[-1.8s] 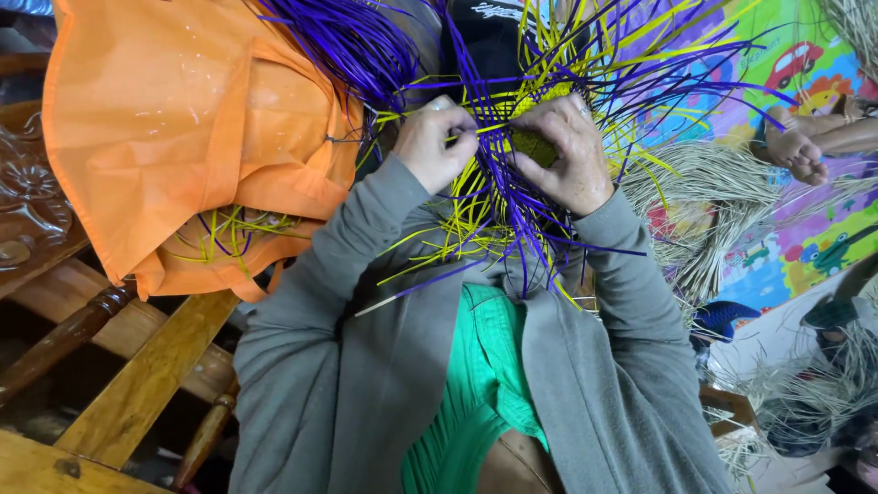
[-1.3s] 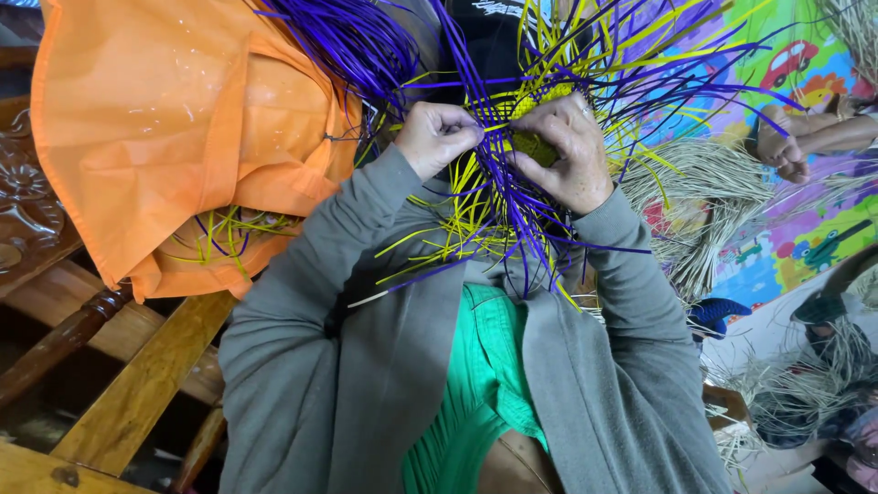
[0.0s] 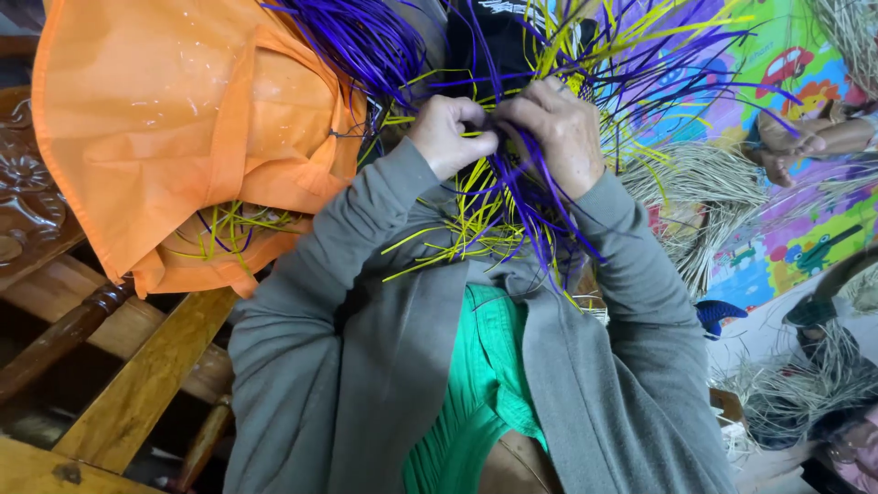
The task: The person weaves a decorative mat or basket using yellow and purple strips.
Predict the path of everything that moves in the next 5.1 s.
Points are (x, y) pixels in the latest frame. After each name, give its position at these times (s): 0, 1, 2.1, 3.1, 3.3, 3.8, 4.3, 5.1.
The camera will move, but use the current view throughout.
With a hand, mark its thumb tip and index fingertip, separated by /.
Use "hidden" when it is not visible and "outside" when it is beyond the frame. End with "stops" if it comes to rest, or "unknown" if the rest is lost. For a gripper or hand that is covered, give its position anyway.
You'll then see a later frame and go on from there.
left hand: (493, 140)/(488, 134) (503, 133)/(500, 125) (493, 143)/(489, 140) (496, 133)/(485, 129) (498, 136)/(500, 126) (504, 136)/(493, 137) (488, 118)/(484, 146) (510, 138)/(502, 136)
right hand: (508, 135)/(503, 121) (509, 129)/(509, 114) (505, 129)/(509, 112) (509, 126)/(513, 111) (509, 125)/(511, 105) (511, 196)/(512, 159) (577, 256)/(516, 258) (531, 189)/(534, 179)

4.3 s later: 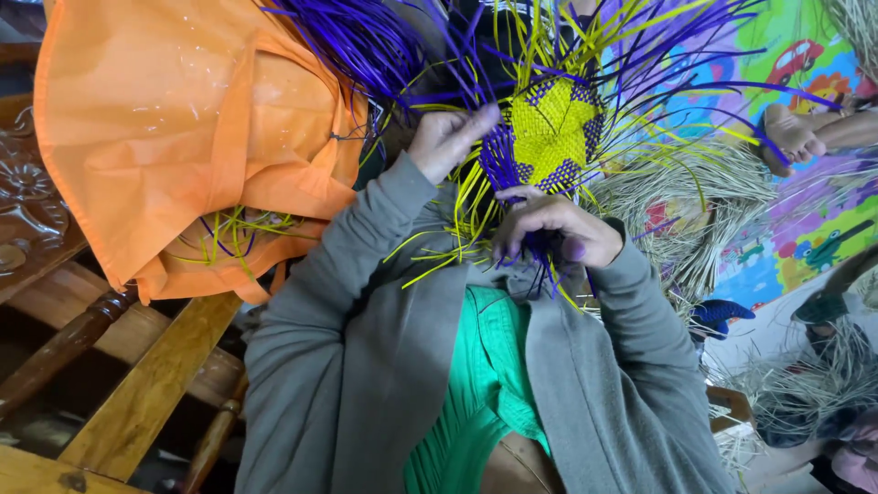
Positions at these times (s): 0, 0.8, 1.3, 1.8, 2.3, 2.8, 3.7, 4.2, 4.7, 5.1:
left hand: (489, 118)/(485, 145) (511, 138)/(503, 135) (510, 143)/(499, 139) (504, 146)/(503, 136) (506, 150)/(505, 137) (508, 143)/(501, 138) (511, 146)/(503, 140) (508, 143)/(506, 133) (505, 130)/(495, 133) (505, 140)/(494, 130)
right hand: (577, 256)/(516, 258) (532, 189)/(534, 179) (524, 150)/(525, 126) (511, 154)/(520, 127) (512, 148)/(526, 126) (516, 195)/(517, 159) (528, 146)/(525, 125) (527, 153)/(527, 137) (514, 156)/(522, 144) (491, 182)/(497, 170)

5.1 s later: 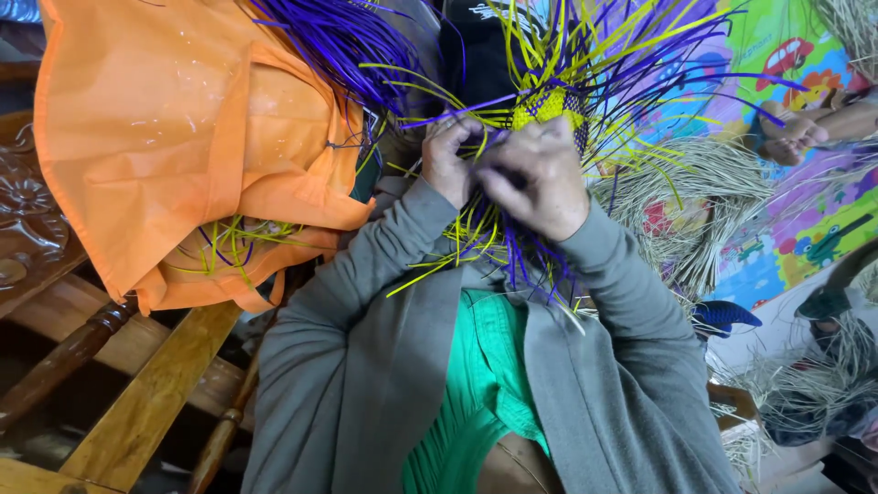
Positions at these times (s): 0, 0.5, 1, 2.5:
yellow and purple woven mat: (540, 136) (529, 135) (531, 133) (519, 139)
left hand: (494, 141)/(483, 133) (496, 131)/(478, 134) (497, 130)/(482, 134) (443, 113)/(431, 110)
right hand: (480, 183)/(485, 171) (500, 178)/(501, 158) (452, 200)/(472, 174) (509, 147)/(498, 130)

